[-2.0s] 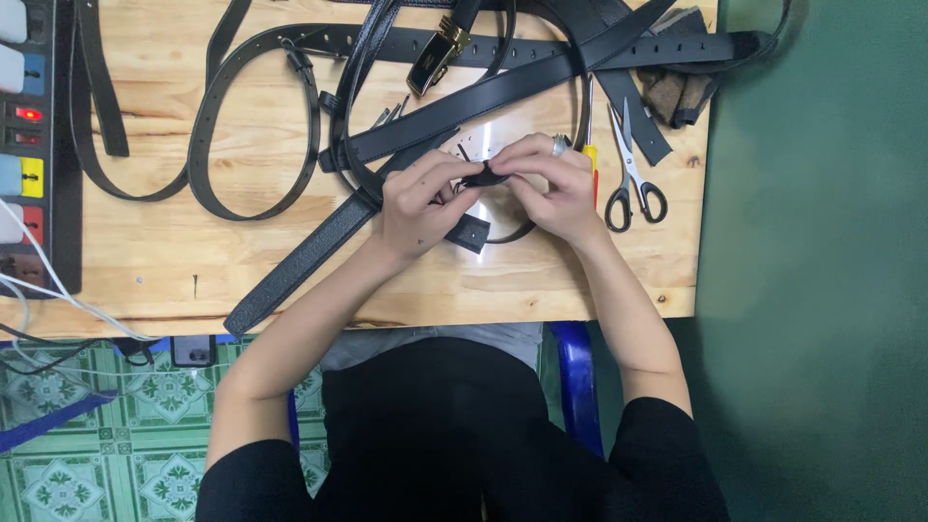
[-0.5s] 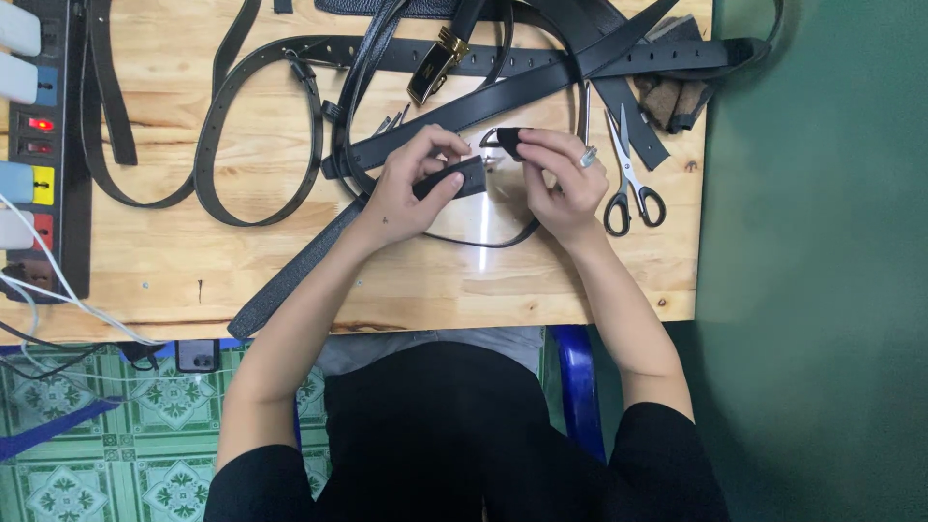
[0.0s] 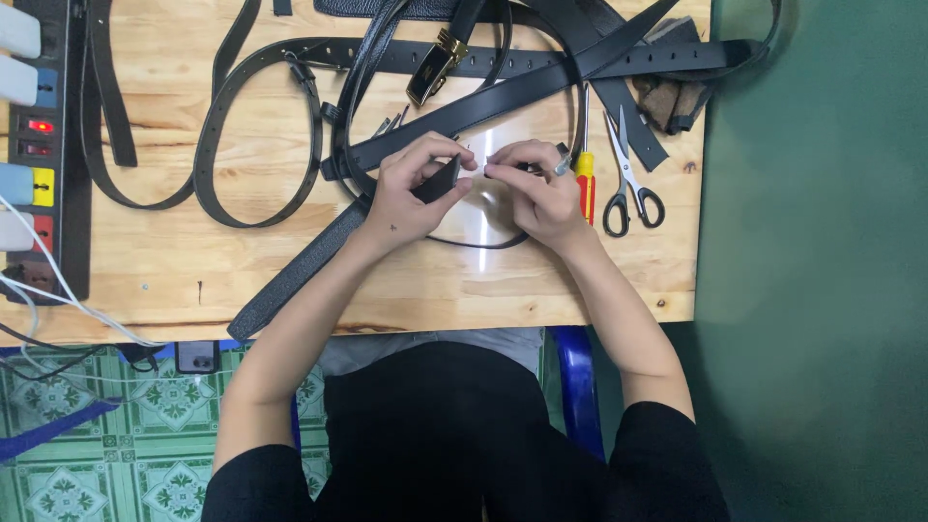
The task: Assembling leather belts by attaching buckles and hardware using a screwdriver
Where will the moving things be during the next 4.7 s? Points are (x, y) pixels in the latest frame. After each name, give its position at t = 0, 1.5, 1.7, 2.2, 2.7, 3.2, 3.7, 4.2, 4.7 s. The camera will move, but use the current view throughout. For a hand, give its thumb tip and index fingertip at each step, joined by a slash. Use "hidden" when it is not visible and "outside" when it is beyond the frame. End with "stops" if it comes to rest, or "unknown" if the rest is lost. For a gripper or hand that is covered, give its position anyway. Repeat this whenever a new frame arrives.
black textured leather belt strap: (344, 152) (347, 157) (345, 155) (349, 156) (350, 154) (343, 149) (338, 149) (337, 152) (385, 28)
metal buckle with black leather tab: (500, 170) (495, 179) (491, 187) (493, 191) (488, 192) (498, 158) (490, 164) (488, 162) (532, 154)
left hand: (473, 178)/(472, 158) (489, 192)/(486, 188) (482, 192)/(478, 190) (482, 192)/(480, 188) (472, 176)/(464, 163) (460, 161)/(463, 157) (464, 162)/(467, 159) (462, 172)/(469, 164) (333, 93)/(323, 76)
right hand: (510, 163)/(484, 170) (479, 180)/(490, 177) (480, 184)/(492, 185) (484, 190)/(486, 195) (482, 190)/(480, 196) (494, 158)/(500, 163) (483, 171)/(488, 172) (486, 164)/(489, 168) (521, 149)/(524, 151)

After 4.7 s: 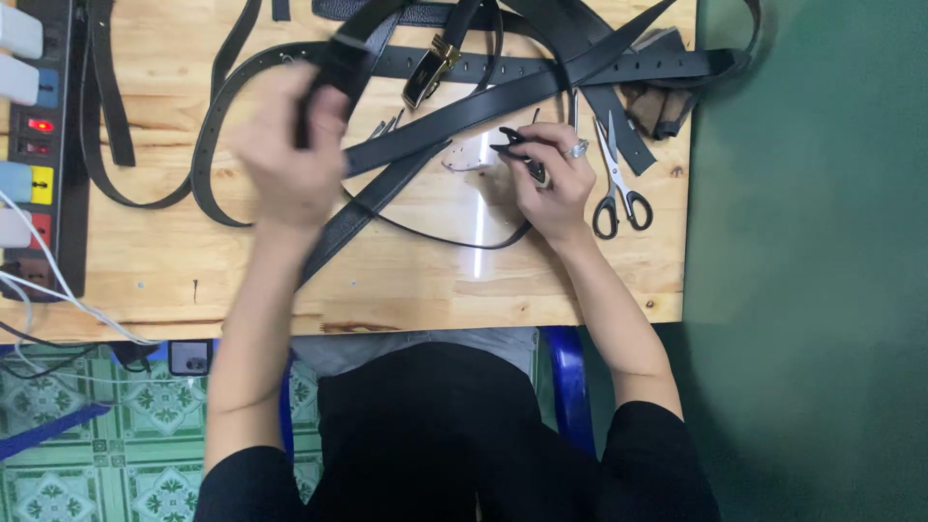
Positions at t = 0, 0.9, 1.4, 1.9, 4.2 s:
black textured leather belt strap: (380, 29) outside outside outside (321, 27)
metal buckle with black leather tab: (522, 154) (528, 147) (539, 146) (537, 143) (507, 153)
left hand: (330, 91)/(320, 74) outside unknown
right hand: (512, 149)/(515, 151) (511, 144)/(516, 146) (520, 142)/(530, 144) (512, 142)/(523, 143) (487, 158)/(497, 156)

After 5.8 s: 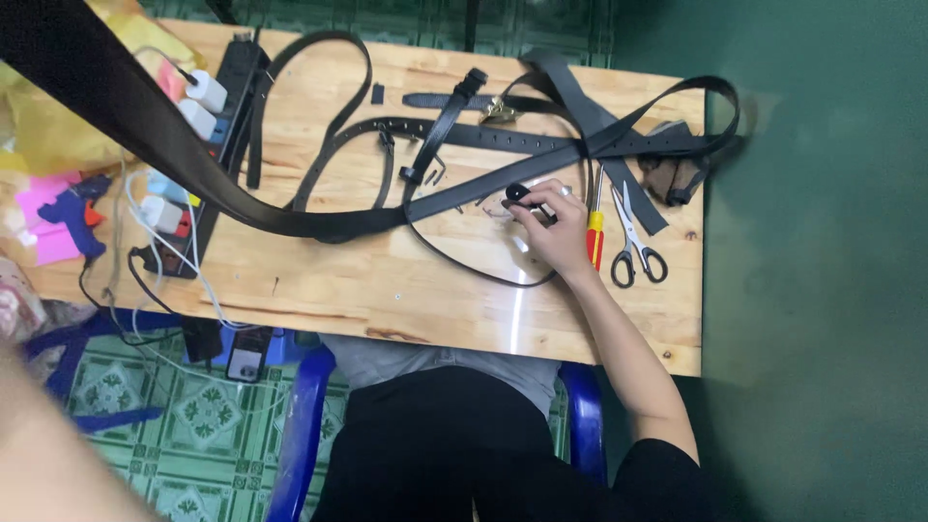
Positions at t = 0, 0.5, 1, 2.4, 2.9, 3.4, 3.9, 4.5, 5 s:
black textured leather belt strap: hidden (182, 228) (251, 246) (578, 179) (460, 96) (316, 111) (336, 120) (402, 147) (356, 247)
metal buckle with black leather tab: (528, 203) (522, 202) (522, 186) (792, 50) (831, 44) (860, 40) (796, 41) (754, 72) (596, 99)
right hand: (511, 205)/(519, 203) (515, 208)/(522, 205) (540, 172)/(530, 188) (876, 0)/(843, 34) unknown

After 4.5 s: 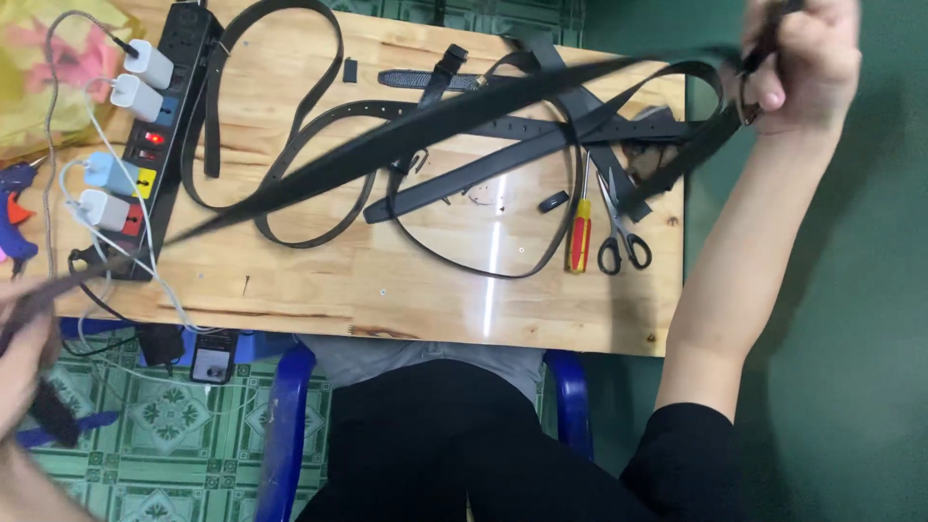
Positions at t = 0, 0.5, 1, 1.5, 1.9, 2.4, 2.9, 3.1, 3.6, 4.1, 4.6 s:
black textured leather belt strap: (399, 138) (344, 242) (329, 288) (371, 293) (396, 259) (439, 212) (485, 169) (454, 195) (432, 191) (368, 233) (369, 221)
metal buckle with black leather tab: (761, 65) (604, 88) (557, 145) (565, 131) (575, 130) (563, 162) (608, 106) (636, 96) (540, 172) (549, 173) (516, 181)
left hand: (70, 304)/(76, 288) (57, 428)/(85, 411) (56, 453)/(59, 466) (163, 436)/(168, 461) (221, 401)/(228, 412) (447, 253)/(435, 209) (478, 180)/(473, 208) (459, 182)/(459, 202) (442, 171)/(451, 162) (449, 167)/(474, 150) (489, 178)/(493, 171)
right hand: (781, 28)/(766, 28) (592, 79)/(599, 79) (547, 135)/(544, 139) (553, 120)/(567, 132) (560, 113)/(573, 126) (545, 140)/(557, 155) (617, 89)/(609, 90) (638, 84)/(638, 100) (543, 166)/(546, 173) (543, 170)/(544, 170) (516, 187)/(515, 186)

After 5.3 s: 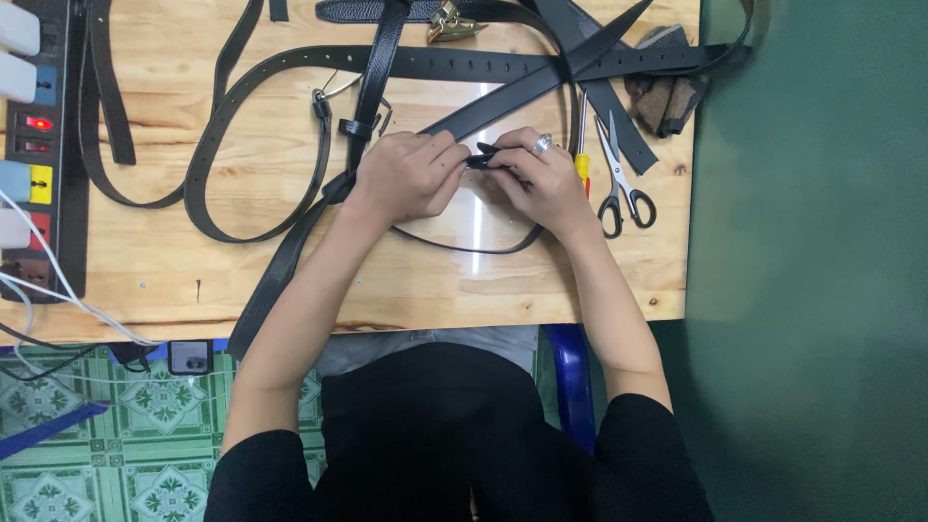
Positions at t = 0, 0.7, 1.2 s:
right hand: (492, 161)/(495, 165) (480, 175)/(493, 177) (493, 184)/(494, 182)

